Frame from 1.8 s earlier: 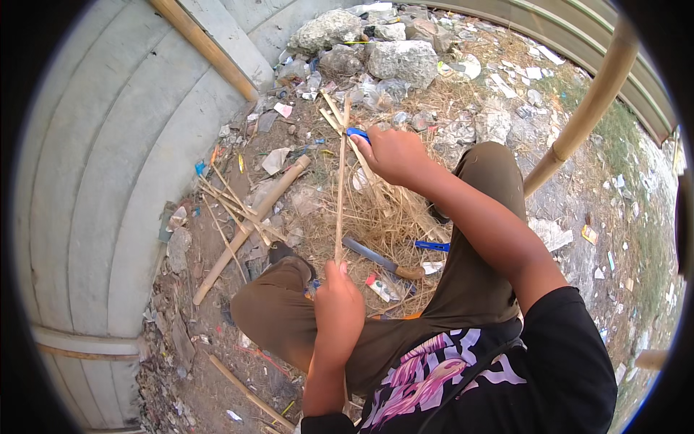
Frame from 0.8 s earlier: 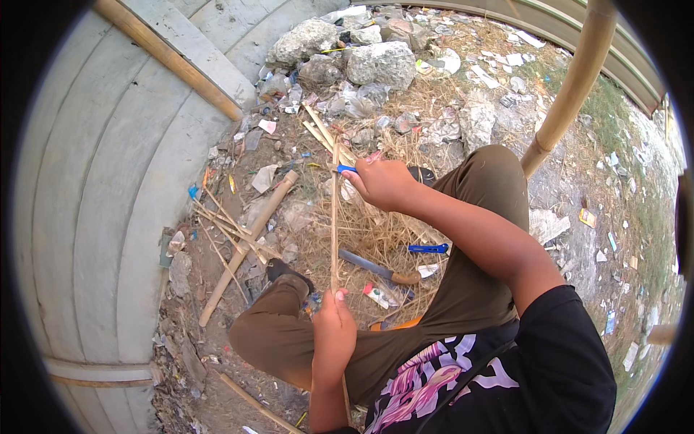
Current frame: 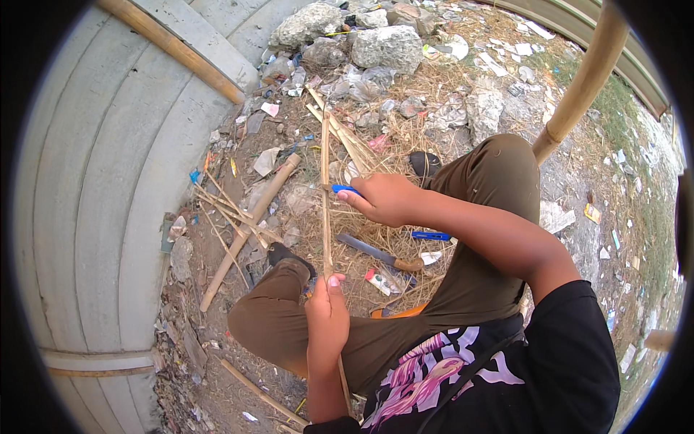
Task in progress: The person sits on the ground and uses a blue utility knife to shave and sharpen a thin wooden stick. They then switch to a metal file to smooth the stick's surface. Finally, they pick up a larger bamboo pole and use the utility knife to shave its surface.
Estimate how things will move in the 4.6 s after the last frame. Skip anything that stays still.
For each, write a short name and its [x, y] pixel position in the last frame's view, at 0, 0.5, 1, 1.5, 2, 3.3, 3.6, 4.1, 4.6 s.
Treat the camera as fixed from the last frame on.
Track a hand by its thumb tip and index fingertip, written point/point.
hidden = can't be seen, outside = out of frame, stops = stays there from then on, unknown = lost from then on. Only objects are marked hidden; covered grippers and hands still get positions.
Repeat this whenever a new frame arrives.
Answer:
long thin bamboo strip: [327, 255] [309, 249] [315, 250] [324, 244] [326, 240] [308, 251] [305, 251] [321, 246] [338, 249]
light blue utility knife: [349, 191] [332, 251] [334, 252] [347, 237] [332, 184] [327, 242] [328, 248] [322, 179] [332, 128]
left hand: [333, 281]/[342, 283] [324, 278]/[321, 284] [323, 274]/[328, 281] [327, 268]/[342, 276] [330, 267]/[345, 279] [310, 273]/[326, 285] [309, 273]/[325, 285] [328, 271]/[342, 287] [346, 277]/[355, 293]
right hand: [343, 198]/[365, 199] [335, 263]/[357, 244] [336, 263]/[358, 243] [349, 243]/[360, 234] [335, 190]/[344, 188] [324, 233]/[346, 236] [323, 231]/[340, 233] [335, 181]/[343, 182] [349, 136]/[357, 140]

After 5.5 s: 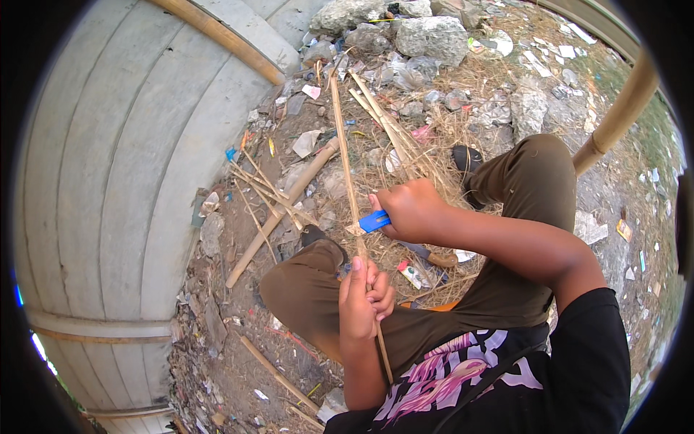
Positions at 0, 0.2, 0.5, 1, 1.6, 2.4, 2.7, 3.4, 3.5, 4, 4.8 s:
long thin bamboo strip: [359, 233] [358, 234] [357, 230] [391, 230] [356, 245] [352, 241] [353, 243] [353, 239] [362, 241] [360, 238] [404, 233]
light blue utility knife: [376, 220] [373, 217] [370, 206] [394, 102] [371, 221] [374, 240] [377, 247] [371, 249] [373, 193] [373, 212] [410, 86]
left hand: [351, 257]/[370, 281] [351, 255]/[371, 279] [353, 255]/[373, 278] [388, 259]/[402, 283] [353, 260]/[369, 279] [353, 262]/[369, 279] [355, 264]/[371, 279] [356, 262]/[370, 278] [365, 265]/[380, 282] [362, 264]/[377, 282] [408, 272]/[415, 291]
right hand: [374, 205]/[395, 211] [371, 198]/[392, 204] [370, 188]/[389, 195] [406, 117]/[414, 121] [381, 221]/[394, 220] [379, 233]/[397, 234] [384, 240]/[396, 240] [376, 234]/[391, 234] [386, 198]/[395, 197] [377, 203]/[392, 205] [416, 97]/[424, 106]

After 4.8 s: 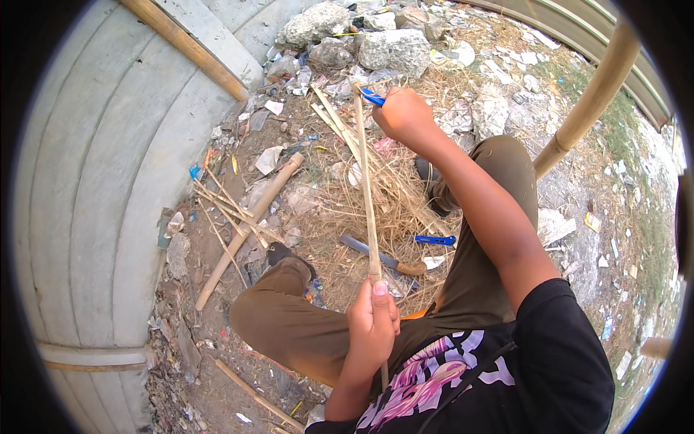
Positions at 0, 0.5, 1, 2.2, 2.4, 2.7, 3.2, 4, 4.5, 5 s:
long thin bamboo strip: [373, 244] [350, 243] [325, 249] [314, 246] [315, 244] [314, 239] [309, 247] [312, 248] [310, 249] [316, 243]
light blue utility knife: [374, 99] [346, 201] [340, 237] [334, 248] [332, 240] [328, 220] [330, 244] [334, 252] [335, 259] [326, 223]
left hand: [381, 282]/[388, 301] [363, 275]/[369, 288] [326, 268]/[345, 282] [316, 273]/[335, 292] [318, 272]/[337, 291] [316, 273]/[335, 291] [312, 275]/[332, 292] [318, 276]/[334, 292] [317, 278]/[332, 292] [322, 274]/[336, 290]
right hand: [380, 109]/[388, 118] [354, 215]/[369, 214] [347, 240]/[355, 235] [341, 238]/[345, 234] [337, 225]/[344, 221] [337, 219]/[344, 214] [346, 255]/[359, 251] [340, 242]/[347, 235] [343, 253]/[347, 244] [335, 236]/[345, 238]

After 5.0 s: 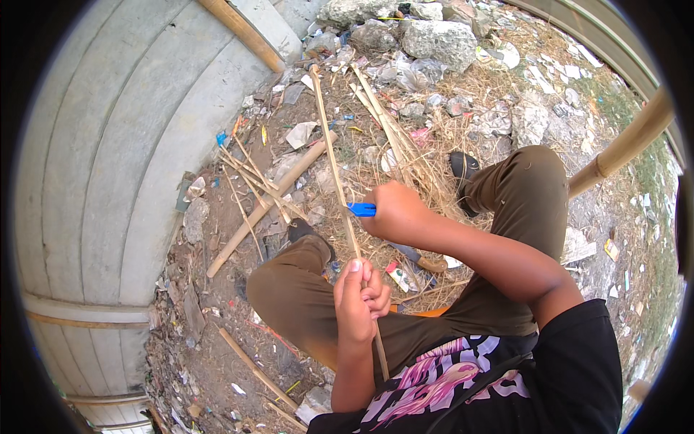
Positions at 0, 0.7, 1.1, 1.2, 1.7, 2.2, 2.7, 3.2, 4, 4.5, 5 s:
long thin bamboo strip: [349, 228] [343, 223] [337, 240] [332, 239] [333, 236] [309, 224] [255, 269] [214, 272] [223, 251] [229, 238] [244, 231]
light blue utility knife: [364, 209] [359, 205] [420, 167] [437, 184] [466, 227] stops
machete with wooden handle: [410, 253] [410, 253] [410, 253] [410, 253] [410, 253] [410, 253] [410, 253] [403, 246] [362, 155] [324, 194] [331, 184]
left hand: [351, 261]/[363, 279] [347, 263]/[359, 283] [352, 267]/[361, 280] [350, 267]/[360, 274] [336, 235]/[345, 241] [305, 218]/[297, 216] [164, 338]/[175, 306] [209, 258]/[251, 257] [215, 259]/[261, 241] [214, 256]/[261, 234] [252, 232]/[287, 233]
right hand: [367, 223]/[377, 226] [358, 211]/[369, 209] [433, 182]/[439, 178] [451, 191]/[452, 184] [342, 229]/[322, 222] [330, 190]/[328, 204] [322, 193]/[321, 207] [426, 269]/[428, 259] [379, 205]/[387, 221] [369, 232]/[380, 241] [366, 227]/[372, 233]

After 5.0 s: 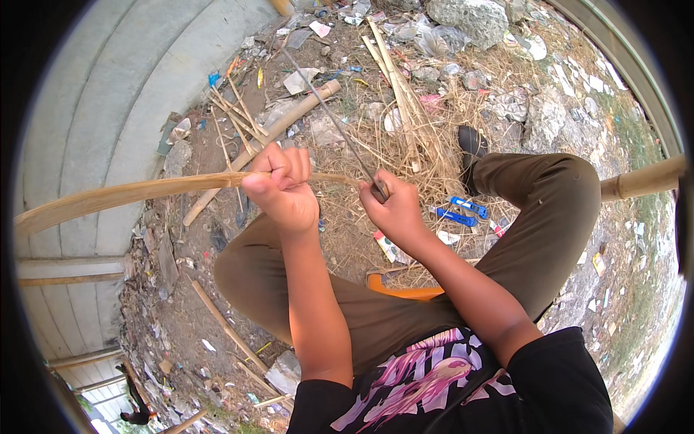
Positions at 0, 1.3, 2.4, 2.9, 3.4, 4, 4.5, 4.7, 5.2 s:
long thin bamboo strip: [222, 180] [218, 188] [216, 159] [211, 163] [220, 139] [222, 183] [211, 187] [209, 182] [215, 173]
machete with wooden handle: [342, 132] [356, 181] [351, 211] [362, 189] [370, 167] [355, 150] [349, 193] [324, 150] [338, 126]
left hand: [233, 183]/[276, 186] [264, 141]/[270, 179] [247, 133]/[268, 162] [219, 140]/[265, 165] [220, 142]/[263, 157] [194, 201]/[255, 188] [193, 197]/[251, 187] [192, 193]/[251, 181] [200, 185]/[261, 176]
right hand: [366, 189]/[371, 196] [355, 217]/[364, 230] [359, 216]/[365, 224] [367, 214]/[375, 220] [373, 206]/[380, 218] [347, 212]/[354, 221] [363, 225]/[372, 227] [353, 211]/[363, 216] [353, 202]/[362, 207]

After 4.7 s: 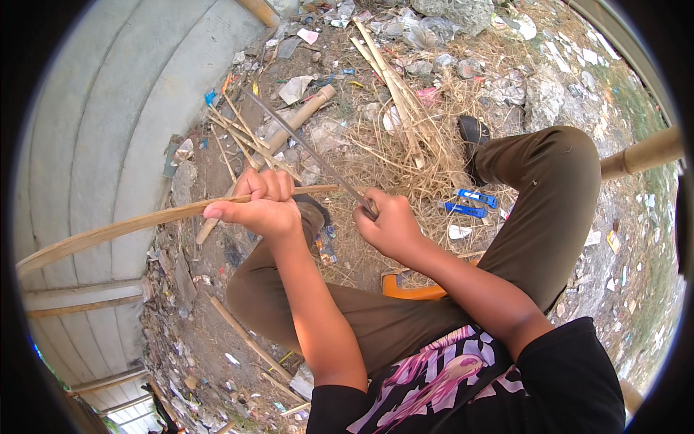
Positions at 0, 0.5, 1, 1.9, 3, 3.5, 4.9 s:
long thin bamboo strip: [211, 205] [216, 195] [213, 193] [211, 197] [199, 201] [201, 204] [210, 221]
machete with wooden handle: [320, 161] [334, 134] [364, 108] [361, 181] [334, 185] [356, 174] [357, 190]
left hand: [195, 218]/[253, 199] [202, 209]/[262, 193] [199, 209]/[261, 193] [200, 216]/[262, 197] [194, 216]/[255, 197] [197, 219]/[256, 201] [199, 239]/[259, 215]
right hand: [359, 216]/[370, 220] [357, 208]/[367, 211] [363, 189]/[371, 203] [370, 229]/[380, 239] [364, 222]/[374, 224] [367, 214]/[376, 224] [379, 223]/[390, 232]

